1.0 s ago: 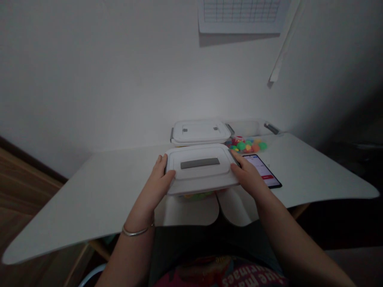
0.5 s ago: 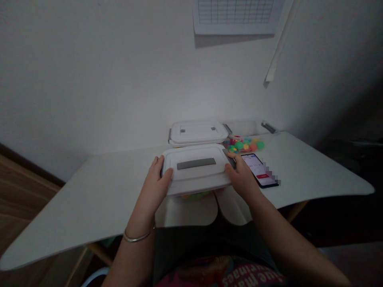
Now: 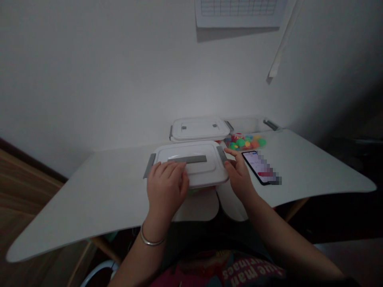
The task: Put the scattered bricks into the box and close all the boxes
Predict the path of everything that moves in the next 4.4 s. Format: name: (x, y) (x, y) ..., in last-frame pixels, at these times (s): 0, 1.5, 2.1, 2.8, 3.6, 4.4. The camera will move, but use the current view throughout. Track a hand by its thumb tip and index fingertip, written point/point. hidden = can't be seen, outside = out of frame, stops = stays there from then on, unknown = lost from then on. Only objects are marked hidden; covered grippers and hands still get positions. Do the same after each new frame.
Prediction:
lidded clear box of colorful gear bricks: (188, 167) (137, 151) (141, 144) stops
clear box of colorful balls: (248, 135) (248, 135) (248, 135) (248, 135) (249, 134) (250, 162)
left hand: (185, 172)/(187, 166) (163, 161)/(157, 149) (164, 153)/(159, 141) (173, 163)/(173, 154) (176, 167)/(178, 165) (175, 167)/(178, 166)
right hand: (225, 163)/(224, 151) (205, 181)/(202, 170) (207, 179)/(204, 171) (238, 141)/(242, 131) (240, 136)/(241, 136) (243, 174)/(243, 172)

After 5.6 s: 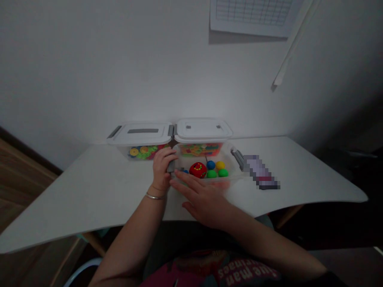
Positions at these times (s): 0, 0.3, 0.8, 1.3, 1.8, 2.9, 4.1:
clear box of colorful balls: (206, 170) (204, 170) (205, 170) (205, 170) (207, 171) (213, 174) (213, 174)
white lid with gray handle: (203, 128) (203, 128) (203, 128) (205, 128) (209, 129) (213, 145) (212, 158)
left hand: (169, 177)/(178, 160) (156, 169)/(167, 154) (164, 161)/(173, 151) (164, 161)/(172, 151) unknown
right hand: (187, 198)/(170, 183) (204, 189)/(191, 173) (235, 138)/(233, 129) (233, 140)/(230, 134) (243, 136)/(241, 136) (249, 147)/(250, 139) (242, 155)/(237, 149)

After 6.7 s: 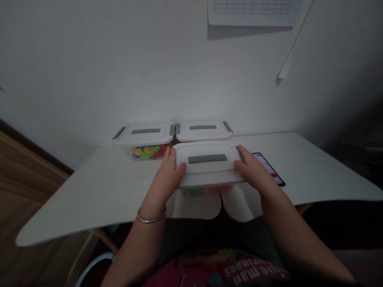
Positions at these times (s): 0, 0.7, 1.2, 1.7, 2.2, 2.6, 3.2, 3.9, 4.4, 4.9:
clear box of colorful balls: (208, 179) (209, 177) (214, 176) (218, 173) (230, 166) (258, 143) (252, 137) (249, 137) stops
white lid with gray handle: (208, 161) (209, 158) (214, 159) (221, 159) (239, 152) (274, 129) (260, 126) (252, 125) stops
left hand: (182, 163)/(176, 148) (179, 162)/(175, 150) (177, 160)/(177, 150) (182, 166)/(183, 162) (181, 170)/(183, 167) stops
right hand: (235, 161)/(236, 146) (227, 162)/(224, 150) (194, 182)/(187, 173) (208, 181)/(202, 182) (239, 178)/(230, 180) (263, 156)/(258, 155) (256, 142)/(252, 139) (247, 139)/(242, 134) (238, 141)/(239, 132) (232, 182)/(229, 173)

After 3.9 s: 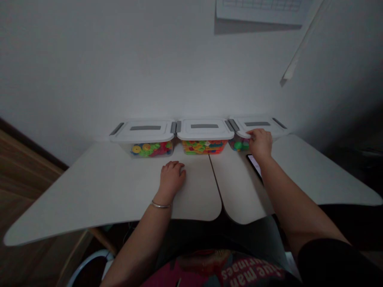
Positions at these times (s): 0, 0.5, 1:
right hand: (252, 139)/(247, 134) (243, 141)/(244, 132) (236, 183)/(233, 173)

